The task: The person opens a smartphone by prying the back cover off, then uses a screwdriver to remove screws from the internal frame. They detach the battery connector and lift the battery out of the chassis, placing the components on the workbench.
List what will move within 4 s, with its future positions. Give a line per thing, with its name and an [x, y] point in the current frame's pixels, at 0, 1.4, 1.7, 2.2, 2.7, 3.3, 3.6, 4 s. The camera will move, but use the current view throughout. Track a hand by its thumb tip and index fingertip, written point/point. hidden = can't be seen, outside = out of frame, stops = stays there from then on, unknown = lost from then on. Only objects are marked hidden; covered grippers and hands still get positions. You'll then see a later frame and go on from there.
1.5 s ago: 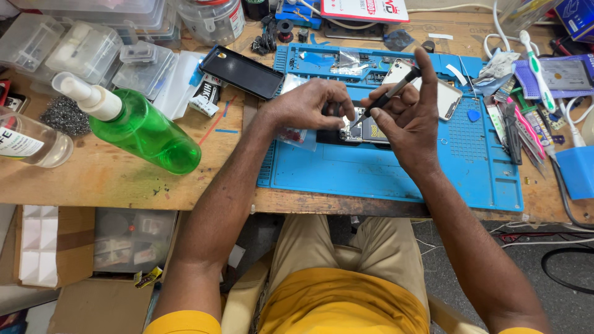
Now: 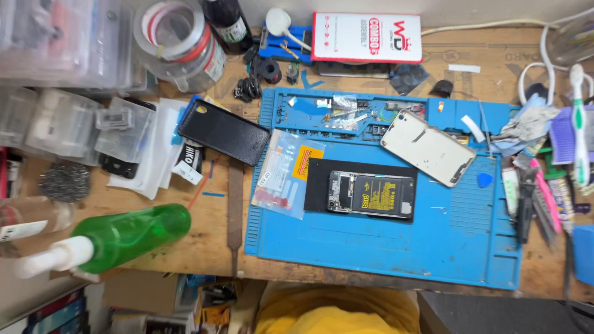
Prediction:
black and silver precision screwdriver: hidden [419, 102] [397, 113] [385, 148] [379, 160] [359, 167] [348, 155] [357, 155]
opened smartphone with black and yellow battery: [370, 195] [378, 146] [382, 150] [389, 153] [391, 157] [387, 165] [380, 178] [380, 178]
left hand: [248, 304]/[241, 295] [331, 181]/[335, 126] [338, 184]/[341, 128] [342, 191]/[346, 128] [344, 187]/[350, 126] [340, 180]/[348, 126] [342, 172]/[362, 112] [351, 170]/[381, 113]
right hand: [427, 266]/[427, 264] [394, 118]/[455, 42] [374, 130]/[415, 76] [373, 157]/[406, 116] [367, 170]/[392, 133] [355, 179]/[355, 143] [354, 171]/[340, 139] [355, 160]/[351, 123]

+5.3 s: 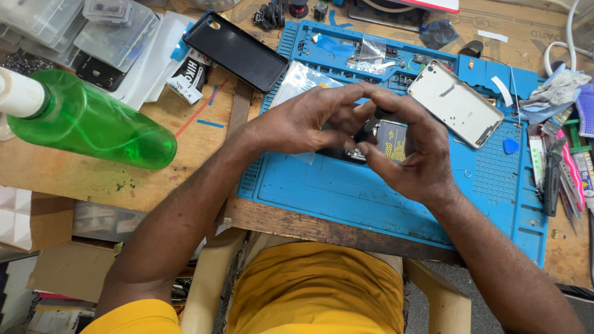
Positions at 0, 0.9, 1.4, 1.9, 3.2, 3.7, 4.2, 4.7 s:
black and silver precision screwdriver: [366, 125] [393, 108] [476, 54] [517, 40] [388, 104] [377, 105] [392, 95] [402, 93]
left hand: [356, 153]/[391, 92] [348, 129]/[352, 120] [365, 118]/[362, 113] [386, 99]/[394, 84] [341, 171]/[357, 102] [341, 170]/[356, 98] [343, 171]/[357, 101] [342, 167]/[355, 110]
right hand: [366, 145]/[375, 102] [378, 130]/[424, 65] [443, 78]/[555, 18] [487, 49]/outside [374, 115]/[403, 71] [371, 117]/[392, 65] [375, 111]/[429, 54] [379, 107]/[444, 49]

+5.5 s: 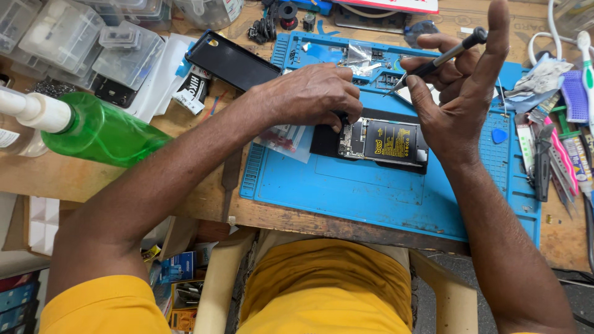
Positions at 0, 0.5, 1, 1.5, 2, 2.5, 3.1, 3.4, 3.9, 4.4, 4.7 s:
black and silver precision screwdriver: [438, 61] [436, 63] [431, 65] [408, 84] [407, 101] [389, 122] [389, 117] [391, 113] [392, 110] [403, 101] [394, 101]
left hand: [338, 133]/[348, 122] [344, 129]/[348, 123] [334, 143]/[348, 112] [343, 172]/[353, 118] [337, 173]/[351, 119] [340, 176]/[354, 119] [341, 174]/[355, 116] [344, 174]/[357, 114] stops
right hand: [409, 73]/[497, 27] [407, 73]/[492, 26] [404, 80]/[489, 22] [387, 98]/[430, 39] [393, 111]/[428, 64] [373, 136]/[394, 97] [376, 127]/[407, 90] [379, 124]/[408, 87] [382, 119]/[413, 86] [388, 110]/[423, 80] [383, 109]/[414, 78]

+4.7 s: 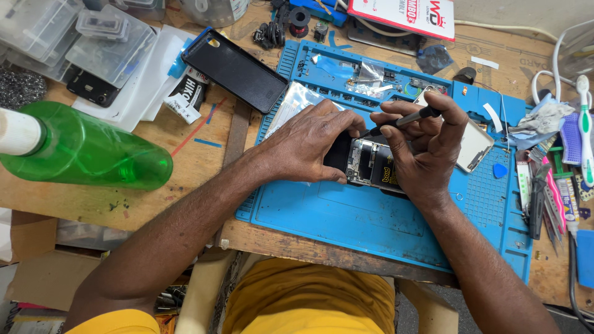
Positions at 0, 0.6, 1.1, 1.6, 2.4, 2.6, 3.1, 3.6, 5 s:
black and silver precision screwdriver: [399, 122] [373, 113] hidden hidden [365, 107] [361, 108] [372, 110] [395, 101] [485, 80]
left hand: [342, 189]/[359, 130] [340, 182]/[362, 109] [305, 122]/[323, 85] [295, 111]/[313, 84] [353, 131]/[365, 91] [353, 133]/[366, 93] [347, 124]/[357, 95] [347, 133]/[345, 125] [329, 157]/[340, 150]
right hand: [386, 128]/[424, 103] [364, 135]/[378, 86] [333, 120]/[345, 80] [322, 120]/[341, 77] [345, 129]/[370, 75] [354, 134]/[372, 81] [357, 122]/[396, 59] [375, 112]/[443, 53] [458, 83]/[555, 65]

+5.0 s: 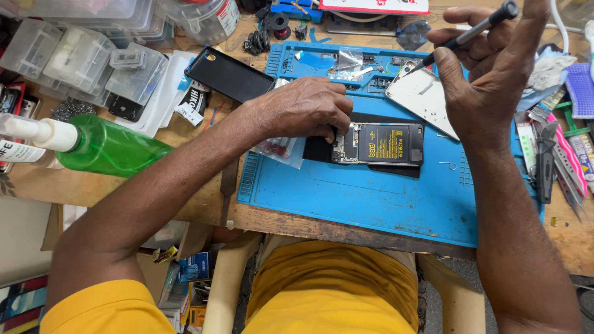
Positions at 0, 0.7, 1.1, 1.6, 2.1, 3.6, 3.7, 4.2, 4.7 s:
black and silver precision screwdriver: [461, 40] [455, 43] [456, 43] [452, 44] [458, 41] [432, 124] [448, 150] [483, 189] [483, 189]
opened smartphone with black and yellow battery: [379, 144] [379, 144] [379, 144] [379, 144] [379, 144] [357, 150] [358, 147] [372, 137] [354, 120]
small metal internal cover plate: [346, 142] [345, 143] [345, 144] [345, 145] [346, 144] hidden [431, 105] stops
left hand: [330, 144]/[340, 136] [336, 141]/[337, 135] [335, 143]/[335, 135] [343, 137]/[336, 132] [339, 135]/[336, 134] [328, 160]/[341, 104] [326, 157]/[345, 100] [343, 137]/[375, 71] [320, 70]/[384, 84]
right hand: [442, 50]/[519, 8] [440, 46]/[514, 7] [442, 52]/[516, 8] [439, 53]/[510, 5] [445, 52]/[524, 5] [433, 133]/[426, 102] [444, 155]/[437, 126] [394, 181]/[423, 123] [347, 159]/[392, 95]

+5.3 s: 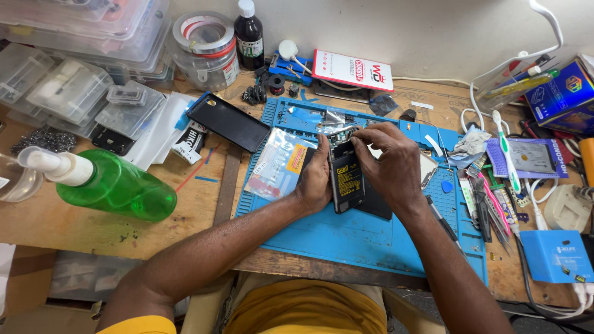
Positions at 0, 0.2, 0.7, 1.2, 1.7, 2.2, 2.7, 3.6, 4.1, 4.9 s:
left hand: [320, 136]/[356, 141] [326, 139]/[362, 144] [329, 145]/[362, 131] [331, 148]/[358, 128] [332, 150]/[360, 132] [327, 142]/[365, 138] [324, 139]/[364, 140] [320, 132]/[365, 151] [323, 136]/[358, 151] [321, 133]/[359, 145]
right hand: [355, 141]/[355, 134] [354, 142]/[355, 137] [358, 143]/[359, 138] [353, 145]/[355, 138] [359, 149]/[359, 140] [364, 142]/[362, 137] [362, 134]/[366, 127] [367, 167]/[367, 153] [367, 172]/[364, 147] [355, 176]/[353, 154]

